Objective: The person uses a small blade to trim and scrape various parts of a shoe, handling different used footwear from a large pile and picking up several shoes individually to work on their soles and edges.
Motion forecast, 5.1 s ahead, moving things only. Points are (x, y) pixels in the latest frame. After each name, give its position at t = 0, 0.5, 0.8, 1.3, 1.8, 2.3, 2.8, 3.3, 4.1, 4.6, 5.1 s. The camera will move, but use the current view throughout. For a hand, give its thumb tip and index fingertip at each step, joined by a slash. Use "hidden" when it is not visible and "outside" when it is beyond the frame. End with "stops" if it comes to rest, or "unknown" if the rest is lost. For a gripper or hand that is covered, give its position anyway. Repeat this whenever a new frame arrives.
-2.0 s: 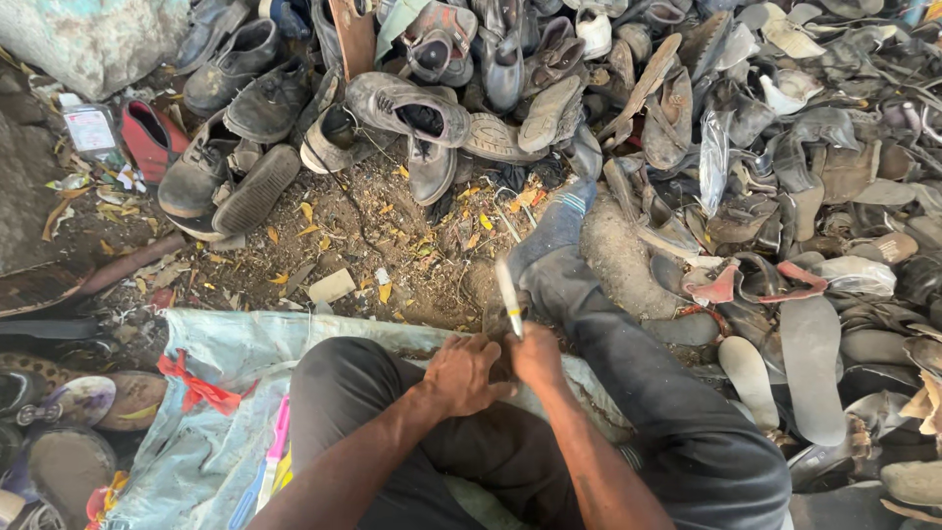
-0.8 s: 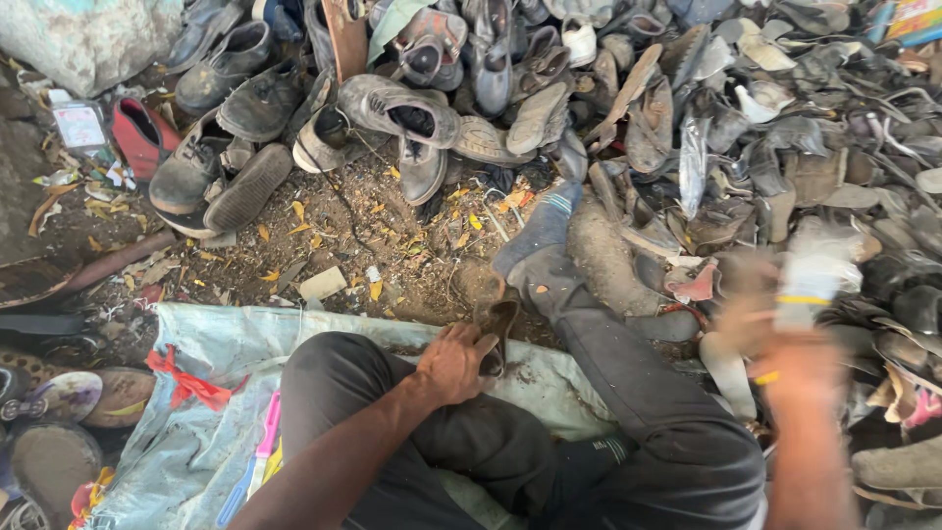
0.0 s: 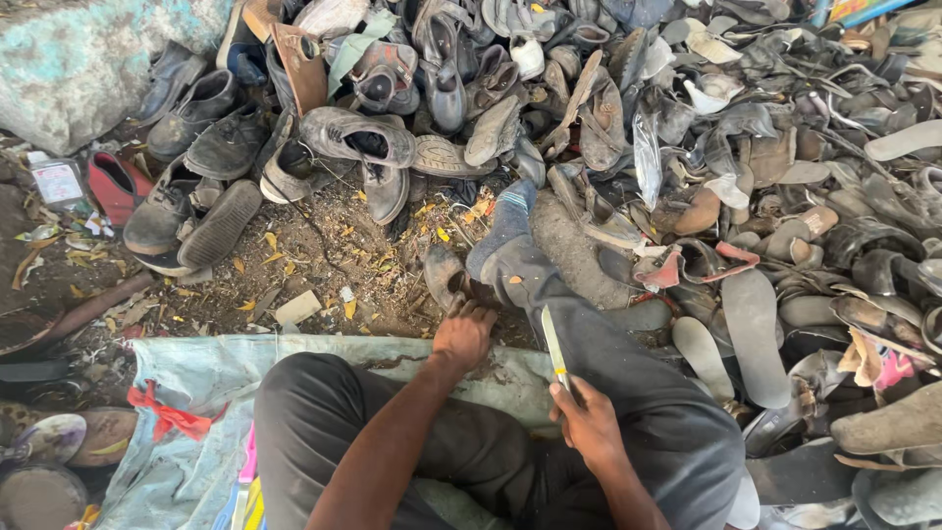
yellow-handled knife: (556, 358) (529, 372) (516, 363) (496, 359) (484, 365) (472, 356) (470, 363) (483, 378) (484, 342) (475, 353) (464, 349)
worn brown shoe: (450, 283) (454, 291) (454, 291) (452, 291) (453, 292) (454, 292) (456, 297) (457, 301) (461, 303) (458, 307) (452, 297)
left hand: (494, 343)/(490, 316) (492, 338)/(484, 307) (488, 332)/(476, 310) (483, 329)/(472, 309) (481, 322)/(466, 305) (478, 311)/(465, 308) (472, 303)/(470, 298) (459, 314)/(468, 303) (446, 318)/(450, 312) (446, 313)/(451, 305) (439, 306)/(447, 301)
right hand: (553, 385)/(548, 382) (541, 399)/(536, 392) (523, 388)/(519, 388) (494, 376)/(489, 377) (478, 379)/(473, 381) (464, 366)/(465, 364) (461, 361)/(464, 354) (484, 399)/(485, 409) (484, 361)/(484, 358) (473, 360)/(475, 353) (463, 364)/(468, 356)

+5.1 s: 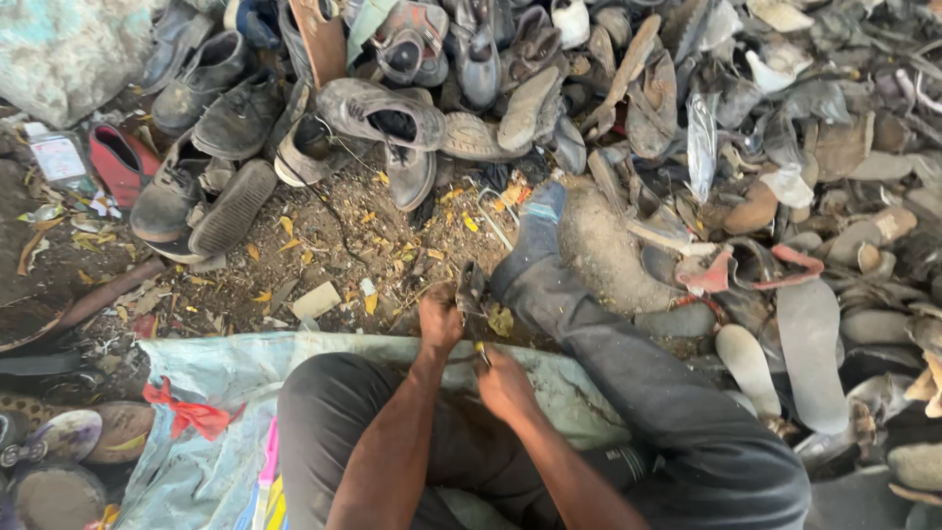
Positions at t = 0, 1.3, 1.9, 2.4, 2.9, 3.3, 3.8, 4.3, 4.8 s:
yellow-handled knife: (480, 347) (502, 359) (505, 354) (501, 386) (496, 418) (508, 391) (476, 321) (490, 350) (496, 377)
worn brown shoe: (468, 291) (488, 312) (498, 310) (499, 301) (496, 305) (482, 319) (447, 331) (450, 339) (449, 361)
left hand: (454, 301)/(462, 295) (470, 335)/(470, 321) (489, 331)/(481, 329) (498, 332)/(494, 318) (505, 316)/(508, 320) (488, 327)/(485, 313) (458, 348)/(448, 342) (456, 358)/(447, 353) (459, 402)/(453, 403)
right hand: (478, 363)/(484, 355) (499, 373)/(500, 361) (506, 374)/(503, 369) (498, 401)/(501, 400) (493, 436)/(495, 430) (501, 421)/(506, 401) (500, 359)/(490, 321) (503, 383)/(501, 378) (502, 407)/(494, 393)

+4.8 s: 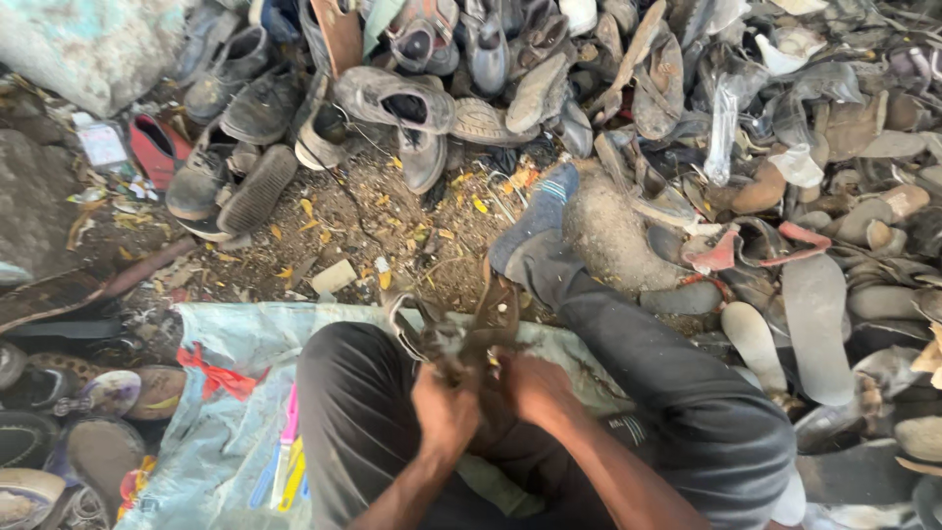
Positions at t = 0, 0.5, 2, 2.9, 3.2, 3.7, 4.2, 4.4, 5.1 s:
yellow-handled knife: (503, 350) (537, 341) (509, 342) (533, 307) (541, 304) (519, 329) (512, 316) (512, 311) (501, 324)
worn brown shoe: (459, 336) (489, 312) hidden hidden hidden hidden hidden hidden hidden
dark shoe with ribbed brown sole: (258, 188) (258, 188) (269, 180) (440, 286) (463, 294) (478, 283) stops
left hand: (466, 371)/(460, 372) (695, 424)/(686, 354) (258, 209)/(231, 208) (487, 305)/(446, 253) (502, 314)/(479, 254) (486, 293)/(479, 278) (486, 297)/(485, 286) (488, 295)/(486, 285) (488, 295)/(475, 273)
right hand: (508, 379)/(502, 367) (549, 371)/(554, 346) (509, 360)/(514, 338) (532, 337)/(543, 317) (537, 336)/(547, 317) (527, 350)/(527, 340) (513, 325)/(511, 316) (517, 328)/(516, 320) (506, 339)/(508, 337)

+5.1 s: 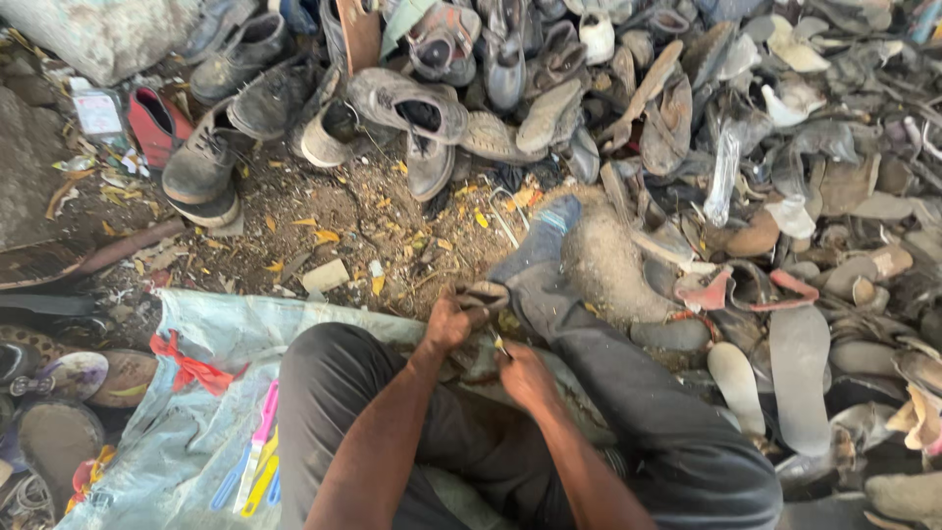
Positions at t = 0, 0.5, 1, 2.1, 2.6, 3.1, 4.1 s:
yellow-handled knife: (499, 344) (490, 372) (484, 326) (481, 317) (471, 318) (488, 351) (517, 340)
dark shoe with ribbed brown sole: (478, 306) (472, 310) (459, 298) (466, 289) (457, 284) (481, 296) (476, 311)
left hand: (487, 313)/(476, 289) (465, 301)/(472, 281) (478, 295)/(444, 285) (458, 290)/(459, 274) (445, 293)/(447, 271) (499, 312)/(490, 298) (484, 334)/(479, 309)
right hand: (503, 361)/(505, 358) (492, 379)/(491, 370) (482, 341)/(486, 330) (484, 331)/(486, 314) (471, 331)/(473, 325) (481, 356)/(487, 329) (522, 367)/(526, 343)

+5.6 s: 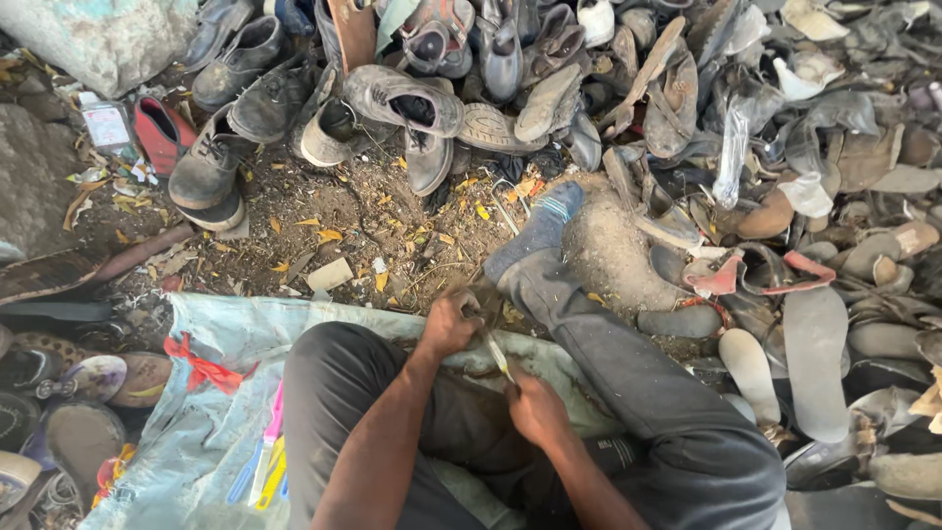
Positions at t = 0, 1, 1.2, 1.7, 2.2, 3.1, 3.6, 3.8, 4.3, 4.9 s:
yellow-handled knife: (500, 361) (465, 296) (472, 318) (473, 347) (477, 368) (527, 338) (497, 345) (505, 375) (499, 373) (508, 338)
dark shoe with ribbed brown sole: (468, 312) (451, 305) (453, 304) (448, 309) (434, 298) (454, 298) hidden hidden hidden hidden
dusty dark leather shoe: (648, 211) (648, 211) (648, 211) (648, 211) (648, 211) (648, 211) (648, 211) (648, 211) (664, 199) (406, 271)
left hand: (479, 321)/(473, 311) (425, 274)/(428, 287) (423, 274)/(423, 286) (420, 279)/(421, 284) (426, 277)/(425, 255) (436, 316)/(416, 304) (485, 287)/(482, 269) (648, 252)/(655, 226) (660, 218)/(696, 191) (491, 318)/(462, 262)
right hand: (503, 380)/(503, 356) (473, 323)/(476, 318) (480, 350)/(482, 316) (483, 366)/(478, 340) (490, 397)/(490, 376) (525, 371)/(536, 345) (496, 374)/(507, 351) (495, 376)/(504, 351) (488, 375)/(496, 353) (505, 365)/(515, 347)

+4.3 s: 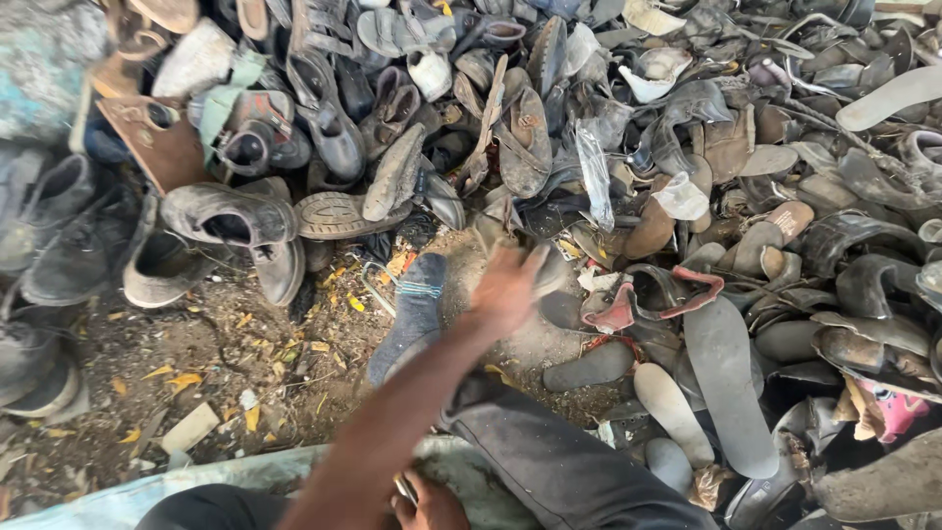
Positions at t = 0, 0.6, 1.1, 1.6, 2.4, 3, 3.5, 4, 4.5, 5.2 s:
yellow-handled knife: (406, 489) (402, 450) (395, 453) (395, 456) (396, 458) (388, 468) (381, 442) (372, 438) (377, 445) (355, 452)
dusty dark leather shoe: (523, 256) (269, 407) (312, 392) (312, 393) (317, 391) (315, 391) (323, 402) (327, 408) (331, 405) (337, 409)
left hand: (522, 279)/(549, 242) (376, 434)/(327, 381) (275, 408)/(281, 398) (273, 418)/(283, 394) (280, 432)/(290, 391) (309, 421)/(310, 406) (347, 431)/(341, 421) (349, 428)/(341, 424) (353, 419)/(349, 406) (353, 419)/(348, 410)
right hand: (393, 496)/(400, 464) (404, 485)/(414, 457) (398, 496)/(409, 460) (399, 496)/(413, 460) (400, 502)/(414, 466) (390, 519)/(399, 483) (396, 483)/(401, 447) (383, 479)/(391, 440) (388, 482)/(392, 441) (358, 464)/(356, 468)

